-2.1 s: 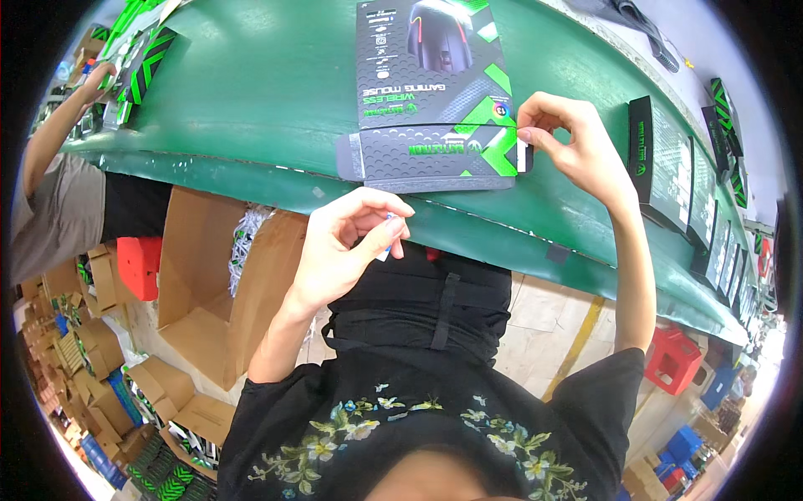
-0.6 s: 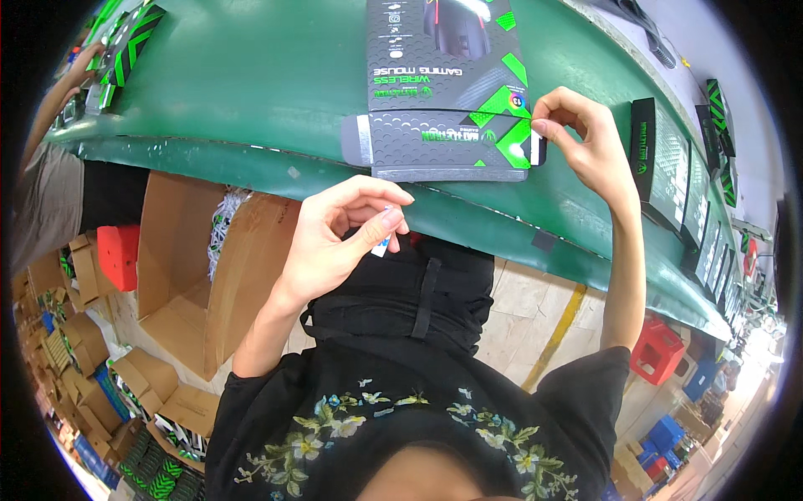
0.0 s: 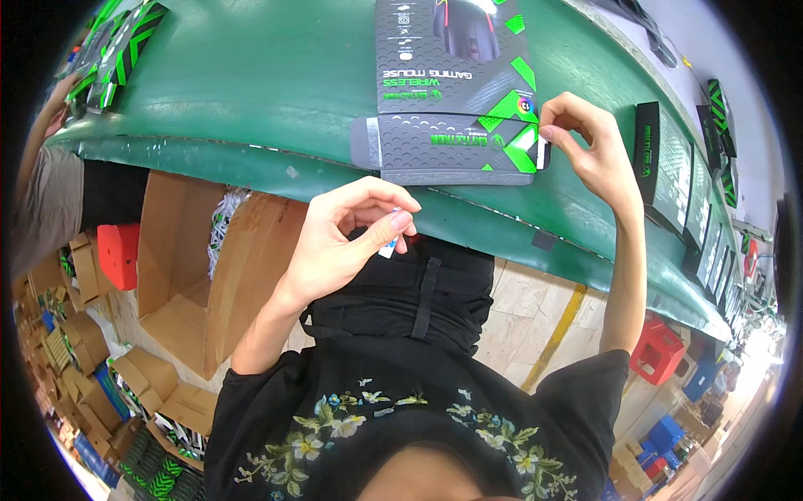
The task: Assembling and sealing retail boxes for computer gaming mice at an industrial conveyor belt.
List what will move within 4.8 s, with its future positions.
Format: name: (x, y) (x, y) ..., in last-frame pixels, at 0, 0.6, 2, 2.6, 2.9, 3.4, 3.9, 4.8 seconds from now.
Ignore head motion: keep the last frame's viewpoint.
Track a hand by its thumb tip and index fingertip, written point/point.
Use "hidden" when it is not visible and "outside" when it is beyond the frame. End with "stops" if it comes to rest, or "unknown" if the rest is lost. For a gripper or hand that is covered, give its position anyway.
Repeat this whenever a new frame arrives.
black and green gaming mouse box: (455, 78) (455, 78) (455, 78) (455, 78) (455, 78) (455, 78) (505, 109) (523, 111)
white tape backing strip: (389, 245) (399, 250) (421, 257) (425, 258) (425, 258) (419, 255) (395, 210) (173, 233)
white tape backing strip: (541, 152) (541, 152) (568, 166) (576, 169) (579, 171) (579, 174) (562, 199) (163, 221)
left hand: (407, 218)/(413, 209) (419, 220)/(427, 204) (442, 229)/(446, 218) (447, 231)/(450, 219) (448, 230)/(451, 218) (441, 228)/(442, 214) (408, 180)/(408, 164) (168, 226)/(169, 231)
right hand: (547, 129)/(550, 124) (587, 140)/(588, 134) (570, 145)/(576, 140) (577, 148)/(579, 145) (579, 150)/(583, 147) (581, 153)/(585, 150) (573, 195)/(581, 190) (599, 198)/(597, 177)

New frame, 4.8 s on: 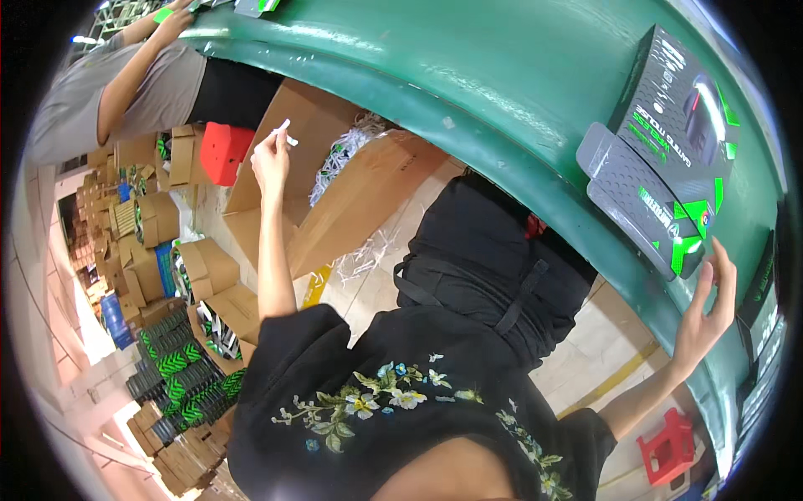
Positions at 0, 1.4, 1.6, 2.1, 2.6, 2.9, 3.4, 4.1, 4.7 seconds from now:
black and green gaming mouse box: (668, 144) (695, 132) (635, 71) (616, 17) (642, 19) (634, 20) (656, 32) (651, 32) (712, 85)
left hand: (286, 132)/(286, 137) (629, 20)/(642, 9) outside outside outside outside outside outside unknown
right hand: (708, 266)/(714, 244) (766, 245)/(763, 202) unknown

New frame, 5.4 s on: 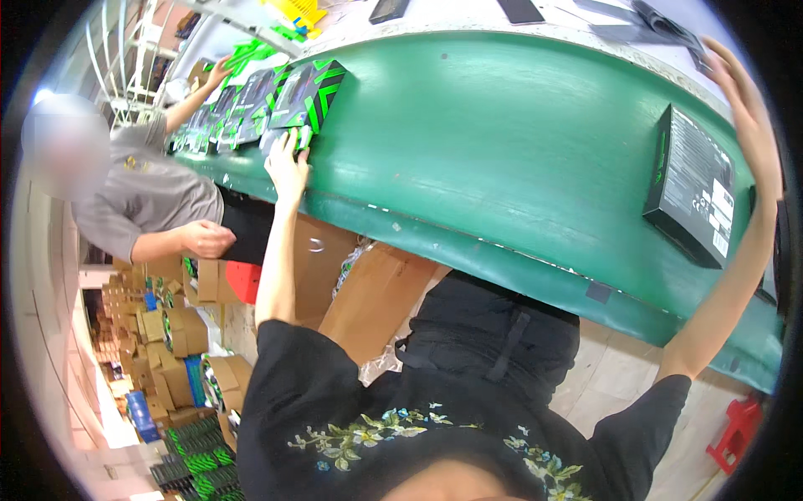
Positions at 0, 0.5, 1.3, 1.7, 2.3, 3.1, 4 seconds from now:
black and green gaming mouse box: (305, 103) (463, 131) (473, 136) (478, 137) (484, 142) (493, 145) (493, 145)
white tape backing strip: hidden (535, 173) (547, 186) (555, 189) (567, 199) (471, 244) hidden
white tape backing strip: hidden (405, 186) (414, 194) (418, 196) (425, 197) (455, 261) hidden
left hand: (316, 149)/(300, 126) (499, 232)/(484, 149) (413, 180)/(409, 175) (414, 176)/(410, 174) (414, 178)/(414, 175) (463, 237)/(456, 231) (296, 226)/(292, 225)

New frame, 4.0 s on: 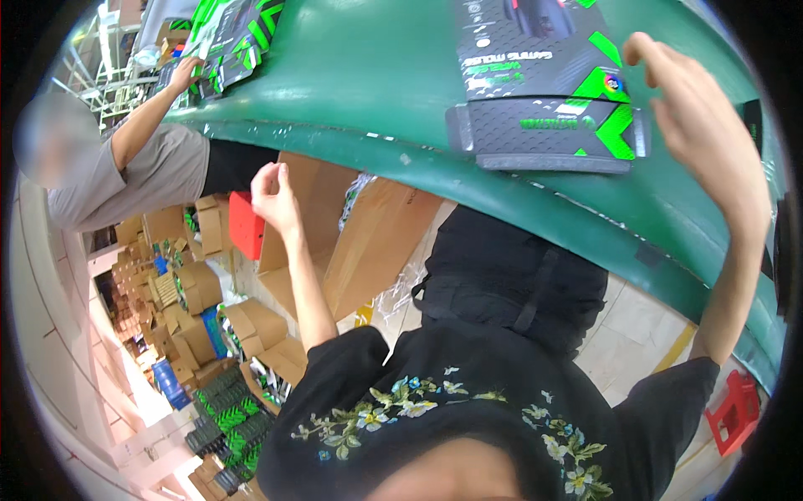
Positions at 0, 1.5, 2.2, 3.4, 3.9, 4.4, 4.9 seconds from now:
black and green gaming mouse box: (542, 73) (502, 15) (514, 3) (555, 23) (584, 46) (590, 44) (601, 57)
left hand: (285, 165)/(280, 164) (252, 27)/outside (324, 25)/outside (450, 30)/outside (490, 51)/outside (500, 28)/outside (519, 70)/outside
right hand: (669, 94)/(641, 53) (691, 147)/(630, 28) (687, 29)/outside unknown

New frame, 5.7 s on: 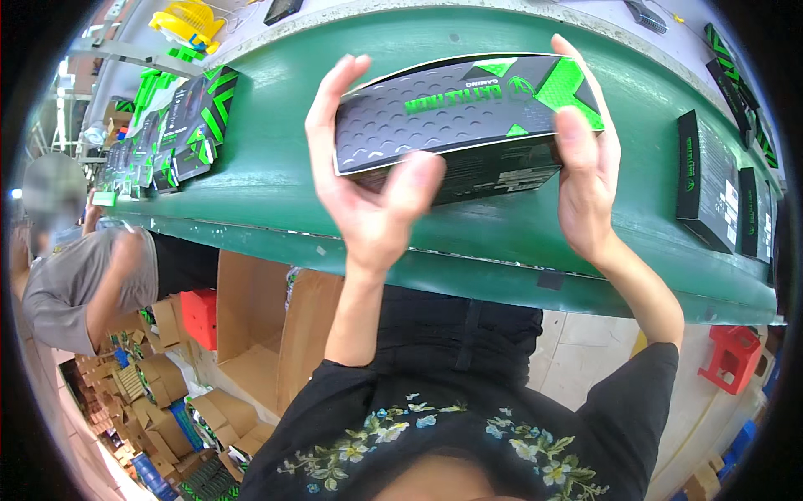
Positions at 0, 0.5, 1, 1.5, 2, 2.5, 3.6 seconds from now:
black and green gaming mouse box: (464, 128) (458, 114) (654, 166) stops
black and green gaming mouse box: (205, 121) (205, 121) (202, 119) (246, 120) (358, 148) (363, 150) (379, 145)
white tape backing strip: hidden hidden hidden hidden (448, 160) (461, 166) (477, 167)
white tape backing strip: hidden hidden hidden hidden (322, 227) (329, 221) (341, 220)
left hand: (409, 149)/(340, 65) (371, 114)/(307, 57) (219, 182)/(185, 154) (285, 143)/(284, 120) (360, 246)/(320, 193) (337, 242)/(333, 234) (345, 244)/(345, 236)
right hand: (571, 115)/(567, 44) (529, 100)/(563, 14) (683, 73)/(687, 68) (549, 117)/(555, 110) (473, 182)/(453, 162) (480, 185)/(479, 176) (493, 183)/(492, 175)

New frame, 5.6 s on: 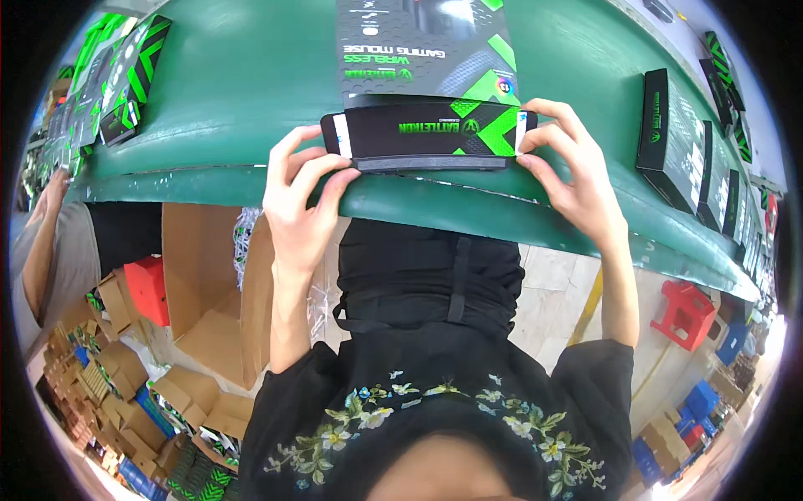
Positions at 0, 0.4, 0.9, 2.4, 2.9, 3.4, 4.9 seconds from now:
black and green gaming mouse box: (429, 69) (438, 70) (441, 70) (486, 65) (496, 83) (507, 78) (418, 70)
white tape backing strip: (521, 133) (527, 133) (532, 135) (227, 238) hidden hidden hidden
white tape backing strip: (343, 137) (352, 136) (351, 137) (397, 118) (212, 226) hidden hidden
left hand: (348, 173)/(339, 157) (345, 166)/(342, 156) (348, 166)/(337, 150) (389, 154)/(396, 143) (211, 240)/(207, 233) (398, 161)/(472, 145) (231, 119)/(267, 77)
right hand: (526, 162)/(537, 148) (530, 160)/(537, 150) (531, 167)/(539, 157) (236, 245)/(230, 229) (509, 299)/(484, 275) (596, 171)/(583, 119) (619, 99)/(560, 57)

